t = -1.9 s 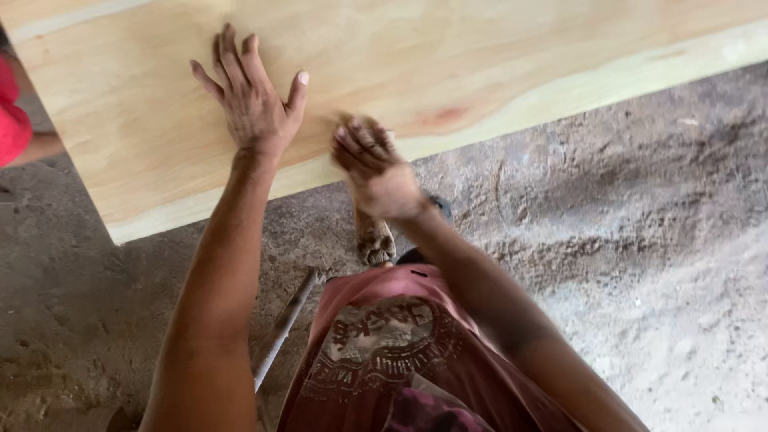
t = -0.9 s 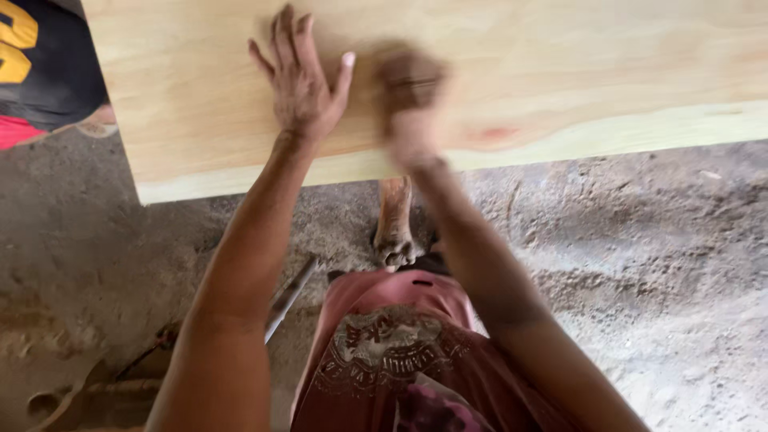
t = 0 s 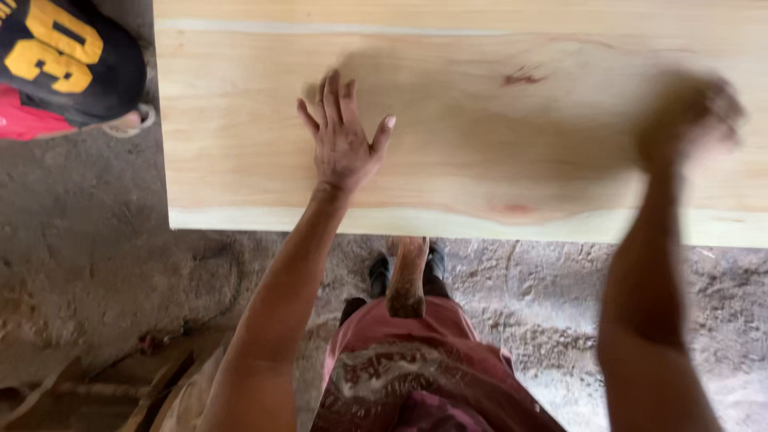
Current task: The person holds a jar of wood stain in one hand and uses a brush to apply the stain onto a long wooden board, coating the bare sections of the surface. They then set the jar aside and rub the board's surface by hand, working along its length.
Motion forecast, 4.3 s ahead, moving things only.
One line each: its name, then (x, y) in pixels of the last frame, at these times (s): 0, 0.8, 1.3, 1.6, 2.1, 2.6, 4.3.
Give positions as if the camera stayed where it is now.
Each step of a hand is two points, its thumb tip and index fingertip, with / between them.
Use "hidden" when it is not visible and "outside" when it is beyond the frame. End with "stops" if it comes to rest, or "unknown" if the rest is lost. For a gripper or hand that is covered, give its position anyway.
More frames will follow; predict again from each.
small folded piece of sandpaper: (710, 102) (386, 8) outside (557, 9) outside outside (730, 204)
left hand: (398, 104)/(352, 59) (372, 108)/(339, 77) (347, 97)/(319, 73) (305, 109)/(270, 92) (334, 84)/(293, 62) (433, 96)/(382, 63) (568, 87)/(537, 40)
right hand: (642, 80)/(673, 48) (367, 20)/outside (415, 6)/outside unknown

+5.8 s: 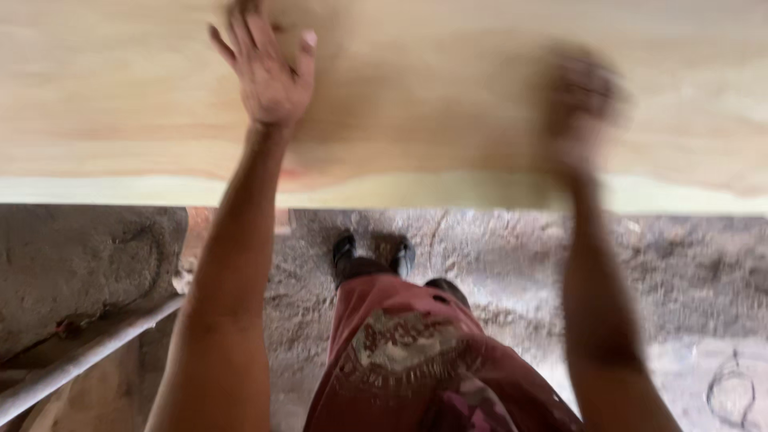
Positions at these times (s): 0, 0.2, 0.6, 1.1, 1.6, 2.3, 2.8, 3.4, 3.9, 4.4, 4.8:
small folded piece of sandpaper: (584, 82) (559, 59) (501, 9) outside outside (528, 55) (703, 150) (667, 159) (757, 204) outside (566, 143)
left hand: (315, 24)/outside (320, 36)/outside (312, 26)/outside (311, 34)/outside (308, 36)/outside (308, 36)/(263, 1) (298, 34)/outside (303, 38)/(261, 1) (302, 32)/outside unknown

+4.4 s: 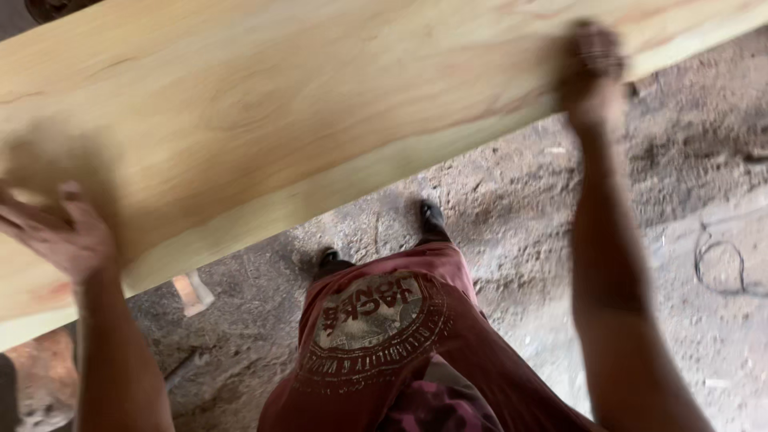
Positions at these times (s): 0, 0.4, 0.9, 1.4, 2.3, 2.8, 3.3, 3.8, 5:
small folded piece of sandpaper: (594, 48) (330, 133) (258, 118) outside (174, 54) outside outside (62, 50) (168, 198)
right hand: (569, 55)/(571, 28) (350, 144)/(339, 139) outside outside outside outside outside outside unknown

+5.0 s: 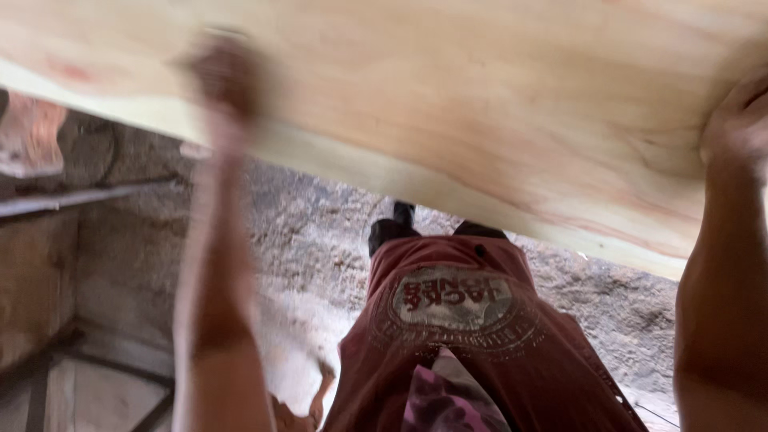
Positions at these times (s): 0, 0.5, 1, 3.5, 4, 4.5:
small folded piece of sandpaper: (223, 58) (626, 213) (670, 258) hidden hidden (720, 147)
left hand: (266, 60)/(263, 48) (599, 232)/(624, 210) (652, 254)/(710, 241) unknown

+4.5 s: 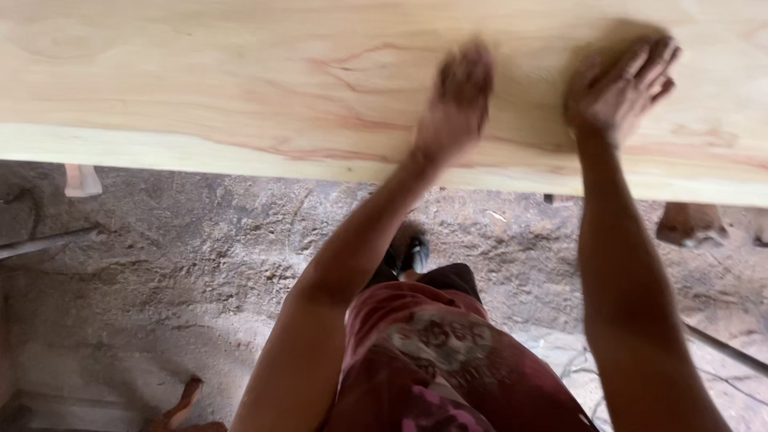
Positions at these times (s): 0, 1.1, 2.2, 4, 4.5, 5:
small folded piece of sandpaper: (466, 72) (638, 198) (448, 170) (425, 9) outside outside
left hand: (483, 99)/(485, 70) (354, 80)/(323, 41) (328, 29)/outside (329, 30)/outside (320, 19)/outside (317, 15)/outside
right hand: (597, 51)/(658, 31) (621, 180)/(616, 165) (432, 183)/(431, 158) (408, 22)/outside (622, 17)/outside outside

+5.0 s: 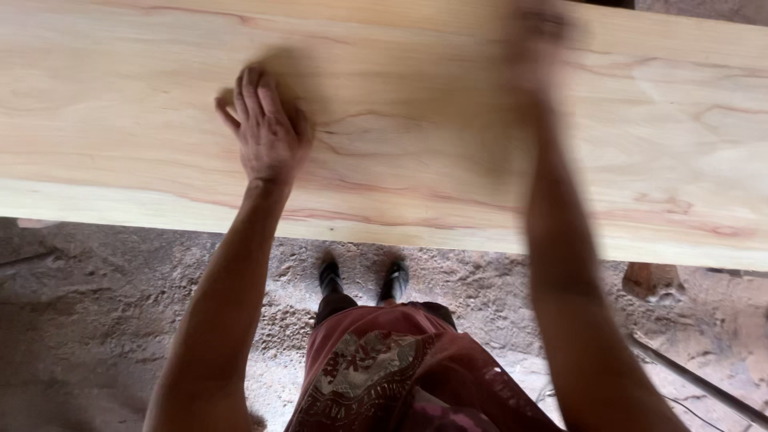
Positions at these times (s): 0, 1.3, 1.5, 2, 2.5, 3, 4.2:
small folded piece of sandpaper: (540, 22) (688, 239) (504, 199) (595, 220) outside (633, 153) (493, 90)
left hand: (300, 81)/(265, 40) (293, 80)/(268, 52) (302, 81)/(269, 50) (300, 67)/(262, 43) (397, 97)/(380, 75) (464, 44)/(454, 11) (481, 39)/(432, 3)
right hand: (520, 24)/outside (652, 226)/(661, 213) (510, 202)/(523, 172) (580, 228)/(607, 199) outside (626, 163)/(629, 138) (491, 102)/(486, 75)

